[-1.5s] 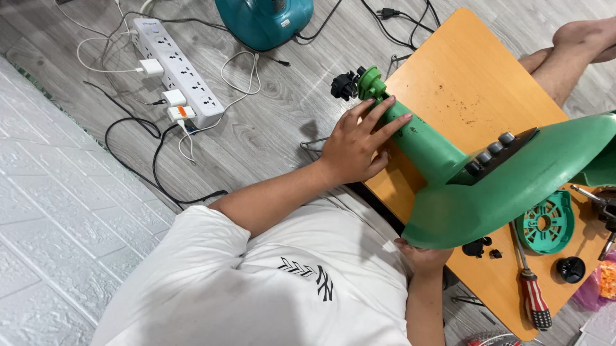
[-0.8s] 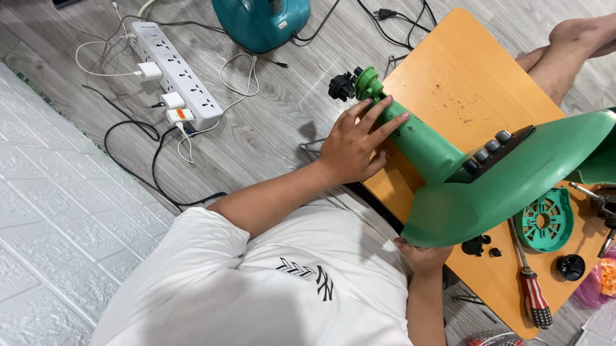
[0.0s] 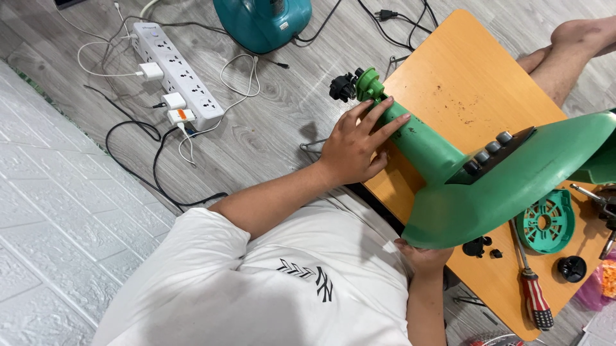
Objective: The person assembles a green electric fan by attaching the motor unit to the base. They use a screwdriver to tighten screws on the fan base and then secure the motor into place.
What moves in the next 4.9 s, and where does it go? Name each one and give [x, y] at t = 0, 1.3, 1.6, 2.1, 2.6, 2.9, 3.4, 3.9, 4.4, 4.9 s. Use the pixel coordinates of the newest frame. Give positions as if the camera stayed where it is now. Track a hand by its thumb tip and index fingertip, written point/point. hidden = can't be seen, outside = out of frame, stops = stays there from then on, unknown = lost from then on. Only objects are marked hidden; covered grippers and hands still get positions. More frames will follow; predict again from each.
green fan base with neck: [490, 183] [489, 185] [455, 170] [476, 174] [495, 185] [497, 191] [505, 194] stops
screwdriver with flag-pattern handle: [530, 281] [530, 281] [530, 281] [530, 281] [524, 296] outside [504, 323] [497, 309] [500, 301] [498, 291]
left hand: [382, 152]/[407, 116] [381, 153]/[407, 116] [394, 170]/[405, 122] [457, 253]/[498, 166] [459, 267]/[493, 172] [456, 268]/[491, 176] [451, 274]/[501, 185] stops
right hand: [401, 244]/[424, 227] [400, 245]/[421, 227] [379, 249]/[395, 239] [469, 266]/[500, 255] [523, 333]/[552, 326] outside outside outside outside [552, 339]/[563, 336]

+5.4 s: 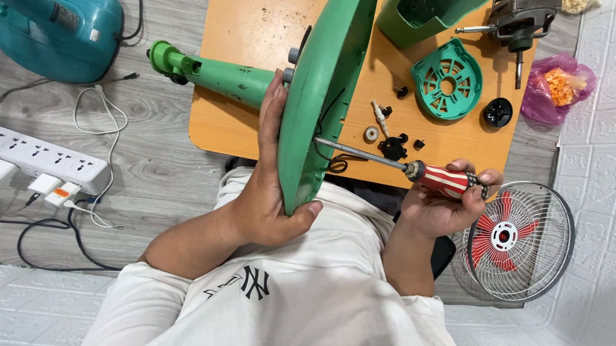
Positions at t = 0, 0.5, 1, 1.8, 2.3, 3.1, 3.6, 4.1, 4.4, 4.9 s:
screwdriver with flag-pattern handle: [416, 171] [420, 175] [412, 174] [436, 191] [434, 196] [420, 209] [429, 199] [426, 187] [432, 193] [421, 195]
left hand: [316, 206]/[285, 99] [318, 205]/[283, 100] [319, 202]/[285, 96] [323, 204]/[295, 97] [324, 201]/[277, 88] [323, 205]/[256, 87] [318, 203]/[268, 90] [321, 202]/[271, 89] stops
right hand: [478, 188]/[488, 178] [477, 193]/[488, 184] [472, 192]/[483, 181] [540, 268]/[525, 203] [545, 279]/[588, 232] [484, 272]/[530, 280] [502, 273]/[542, 270] [515, 267]/[522, 198] [507, 260]/[551, 235] [513, 260]/[513, 207]

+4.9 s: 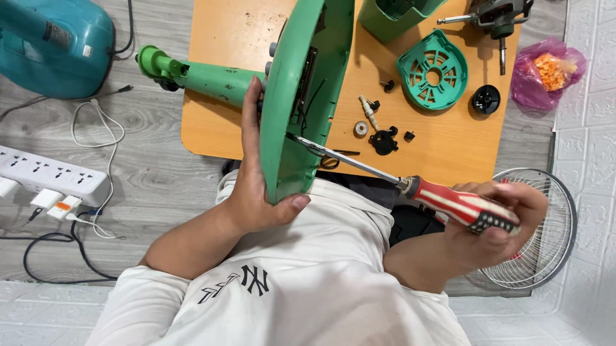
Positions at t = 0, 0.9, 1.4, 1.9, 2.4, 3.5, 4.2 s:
screwdriver with flag-pattern handle: [411, 186] [414, 187] [473, 188] [480, 177] [472, 167] [459, 154] [459, 154]
right hand: [505, 245]/[505, 192] [457, 224]/[505, 232] [525, 216]/[555, 218] [518, 197]/[536, 199] [503, 181]/[522, 180] [292, 149]/[300, 135] [289, 137]/[291, 129]

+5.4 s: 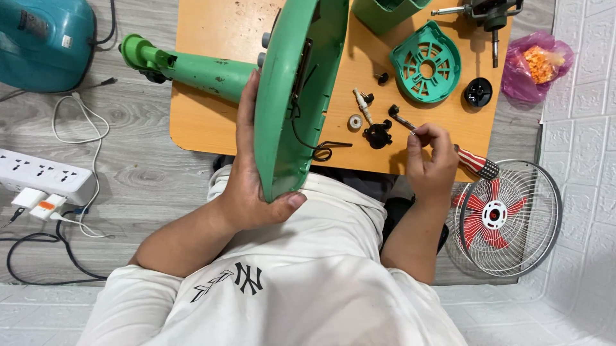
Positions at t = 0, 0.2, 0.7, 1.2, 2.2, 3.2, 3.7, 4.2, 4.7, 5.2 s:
green fan base with neck: [287, 89] [286, 88] [291, 87] [292, 89] [290, 91] [293, 147] [295, 136] [286, 143] [287, 143] [291, 141]
screwdriver with flag-pattern handle: [456, 152] [456, 152] [456, 152] [456, 152] [456, 152] [456, 152] [456, 152] [455, 160] [498, 202] [462, 162]
left hand: [305, 195]/[254, 85] [305, 194]/[256, 88] [303, 193]/[251, 85] [302, 195]/[254, 90] [305, 194]/[235, 84] [255, 164]/[258, 101] [262, 133]/[264, 96] [252, 144]/[258, 108] [251, 145]/[257, 109] [254, 145]/[263, 101]
right hand: [410, 134]/[417, 132] [414, 142]/[420, 139] [423, 138]/[428, 133] [506, 104]/[506, 101] [453, 100]/[458, 98] [290, 207]/[294, 151] [445, 151]/[472, 129] [473, 193]/[487, 168] [539, 226]/[564, 218] [525, 184]/[532, 170]

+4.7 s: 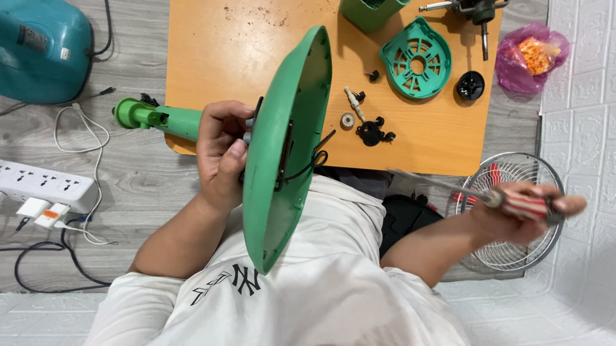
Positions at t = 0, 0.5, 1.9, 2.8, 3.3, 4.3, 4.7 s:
green fan base with neck: [278, 146] [282, 143] [284, 147] [293, 156] stops
screwdriver with flag-pattern handle: [495, 198] [458, 159] [426, 134] [423, 157] [421, 157] [430, 166] [426, 163]
left hand: [241, 149]/[246, 112] [245, 149]/[252, 104] [249, 151]/[262, 106] [261, 160]/[278, 114] [263, 159]/[280, 113] [263, 157]/[278, 110] [261, 155]/[278, 110]
right hand: [537, 220]/[562, 211] [522, 178]/[530, 163] [503, 152]/[511, 134] [520, 204]/[543, 163] [554, 187]/[558, 139] [541, 235]/[567, 158] [514, 208]/[508, 213]

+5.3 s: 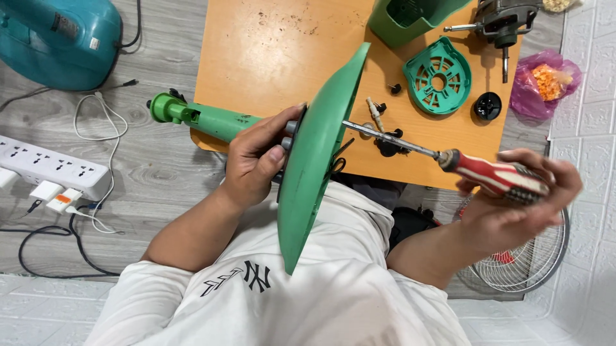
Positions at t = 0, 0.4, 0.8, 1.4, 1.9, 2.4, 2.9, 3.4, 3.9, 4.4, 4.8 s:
green fan base with neck: [312, 154] [311, 152] [311, 150] [311, 150] [310, 150] [311, 149] [310, 146] stops
screwdriver with flag-pattern handle: [449, 160] [451, 164] [450, 170] [447, 169] [438, 162] [440, 157] [450, 132] [494, 165] [473, 154] [464, 145] [464, 145]
left hand: [282, 152]/[298, 110] [281, 151]/[296, 110] [279, 148]/[294, 106] [279, 149]/[293, 108] [278, 148]/[293, 106] [279, 147]/[293, 105] [275, 142]/[292, 101] [273, 142]/[287, 99] [271, 140]/[285, 98] [273, 141]/[289, 96] [271, 143]/[283, 97]
right hand: [555, 216]/[552, 163] [516, 225]/[556, 181] [511, 234]/[539, 187] [482, 211]/[537, 215] [482, 202]/[508, 190] [480, 185]/[497, 176] [485, 161]/[489, 160] [527, 192]/[540, 192] [489, 175]/[508, 176] [405, 152]/[412, 147] [352, 129]/[355, 118]

